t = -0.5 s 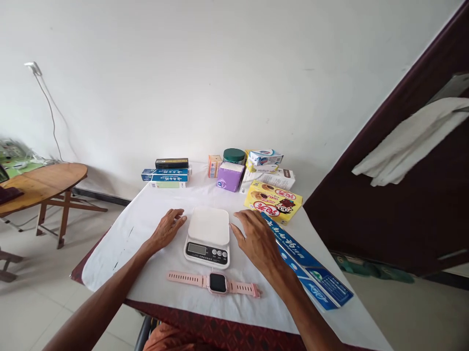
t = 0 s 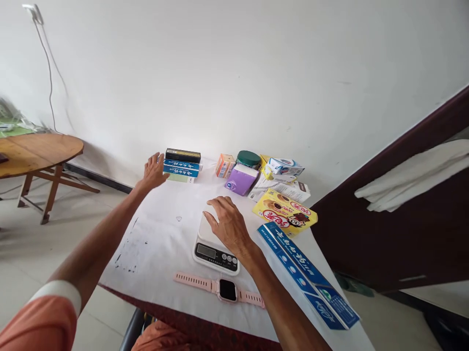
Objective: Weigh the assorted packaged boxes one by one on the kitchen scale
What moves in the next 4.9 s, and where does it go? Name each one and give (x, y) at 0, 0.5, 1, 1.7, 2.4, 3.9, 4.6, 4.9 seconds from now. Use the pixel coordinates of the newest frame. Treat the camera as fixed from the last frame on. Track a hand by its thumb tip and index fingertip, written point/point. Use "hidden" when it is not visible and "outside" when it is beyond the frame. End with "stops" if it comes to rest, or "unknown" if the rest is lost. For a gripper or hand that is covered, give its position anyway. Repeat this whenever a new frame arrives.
blue toothpaste box: (177, 169) (176, 169) (189, 191) (231, 234) (235, 240) (300, 280) stops
light green and white box: (178, 178) (178, 178) (178, 178) (178, 178) (178, 178) (178, 178) (174, 182) (199, 192)
left hand: (170, 177)/(167, 158) (164, 177)/(162, 164) (173, 199)/(166, 185) (206, 224)/(205, 209) (188, 203)/(185, 205) (188, 220)/(186, 214) stops
right hand: (206, 213)/(204, 207) (198, 211)/(196, 206) (208, 213)/(209, 192) (225, 243)/(231, 219) (221, 243)/(228, 226) (182, 187)/(182, 178) (177, 189)/(181, 179) (204, 202)/(209, 192)

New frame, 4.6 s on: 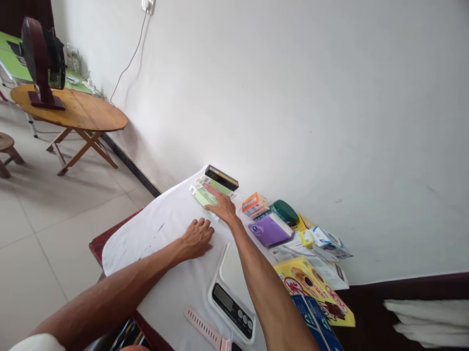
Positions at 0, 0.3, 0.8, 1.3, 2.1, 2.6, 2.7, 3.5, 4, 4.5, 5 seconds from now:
light green and white box: (207, 198) (236, 224) (247, 282) (246, 280) (350, 349) outside stops
black and gold box: (221, 177) (221, 177) (221, 177) (221, 177) (221, 177) (221, 177) (221, 177) (220, 177) (221, 182) (221, 202) (240, 218)
light green and white box: (218, 186) (218, 186) (218, 186) (218, 186) (218, 186) (218, 186) (218, 186) (218, 186) (217, 190) (215, 210) (218, 207)
pink and white box: hidden (213, 190) (213, 190) (213, 190) (213, 190) (213, 190) (213, 190) (213, 190) (212, 195) (210, 215) (211, 215)
right hand: (206, 207)/(214, 198) (236, 237)/(244, 229) (253, 298)/(261, 279) (248, 298)/(254, 276) outside/(363, 350) (278, 265)/(286, 253) (248, 239)/(254, 226) (219, 190)/(222, 181) (220, 193)/(222, 190) (219, 213)/(221, 204) (236, 230)/(244, 222)

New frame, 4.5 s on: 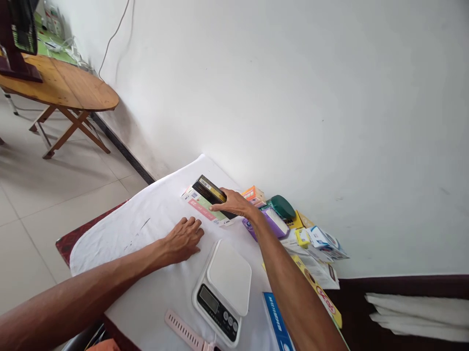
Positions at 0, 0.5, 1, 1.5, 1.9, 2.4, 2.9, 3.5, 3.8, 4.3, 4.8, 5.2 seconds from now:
black and gold box: (213, 196) (234, 221) (233, 280) (242, 294) (265, 317) (276, 346) (277, 344) (275, 336) (277, 343) outside outside outside
light green and white box: (207, 204) (210, 201) (210, 201) (210, 201) (210, 201) (210, 201) (210, 201) (210, 201) (210, 201) (210, 201) (207, 199) (235, 240)
right hand: (211, 208)/(214, 198) (227, 229)/(237, 221) (229, 287)/(238, 268) (242, 303)/(254, 282) (257, 327)/(270, 312) (265, 349)/(276, 343) (261, 333)/(279, 325) (261, 325)/(276, 317) (264, 332)/(274, 320) (246, 273)/(257, 259) (207, 204)/(214, 197) (230, 248)/(242, 237)

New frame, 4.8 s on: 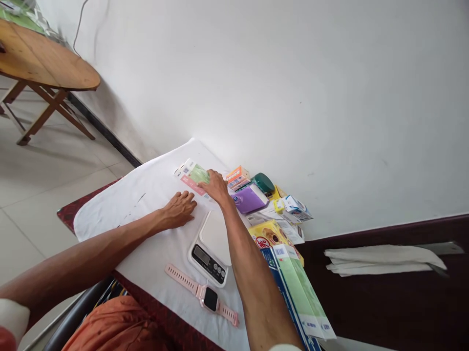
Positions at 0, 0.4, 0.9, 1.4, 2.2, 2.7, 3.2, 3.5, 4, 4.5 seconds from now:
black and gold box: (261, 298) (262, 310) stops
light green and white box: (199, 175) (224, 207) (228, 240) (225, 240) (266, 279) (270, 286) stops
pink and white box: (193, 184) (193, 184) (193, 184) (193, 184) (193, 184) (193, 184) (194, 180) (220, 196) (224, 237) (223, 235)
right hand: (199, 180)/(205, 174) (220, 213)/(230, 204) (229, 243)/(242, 229) (224, 253)/(233, 238) (265, 288)/(271, 277) (214, 206)/(220, 193) (198, 190)/(203, 183) (220, 207)/(229, 200) (223, 248)/(236, 237) (226, 249)/(236, 235)

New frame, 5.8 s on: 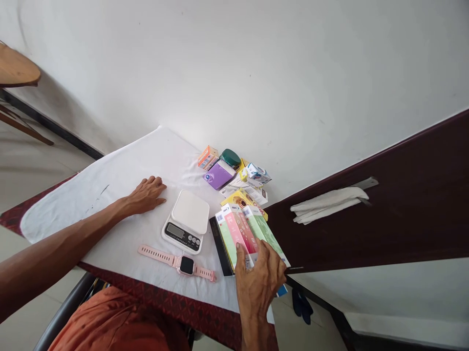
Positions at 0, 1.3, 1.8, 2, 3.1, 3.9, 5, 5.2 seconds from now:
light green and white box: (228, 239) (228, 239) (228, 239) (228, 239) (228, 239) (228, 239) (224, 213) (206, 215)
pink and white box: (240, 232) (194, 213) (199, 216) (203, 220) (171, 148) (175, 151) stops
left hand: (163, 198)/(164, 194) (160, 192)/(162, 195) (186, 200)/(187, 186) (201, 233)/(205, 203) (171, 154)/(165, 144) (215, 192)/(222, 175) (211, 216)/(219, 200) (192, 218)/(199, 202)
right hand: (241, 244)/(254, 236) (197, 223)/(206, 212) (208, 251)/(218, 240) (208, 268)/(212, 259) (211, 271)/(211, 260) stops

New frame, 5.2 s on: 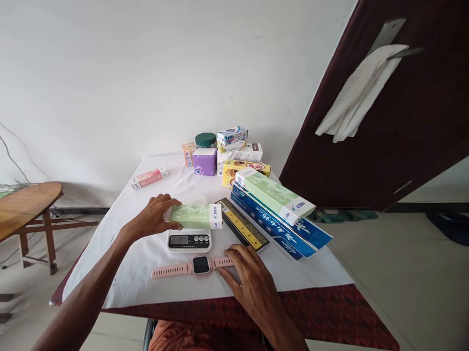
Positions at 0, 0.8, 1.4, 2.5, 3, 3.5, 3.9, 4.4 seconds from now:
black and gold box: (243, 225) (243, 225) (243, 225) (243, 225) (243, 225) (244, 224) (200, 210) (187, 215)
light green and white box: (193, 215) (189, 214) (176, 199) (145, 173) stops
left hand: (181, 226)/(182, 207) (179, 227)/(183, 202) (168, 208)/(168, 194) (145, 179)/(141, 170) (224, 222)/(234, 206) (227, 216)/(236, 208) (188, 214)/(192, 202) (177, 222)/(181, 206)

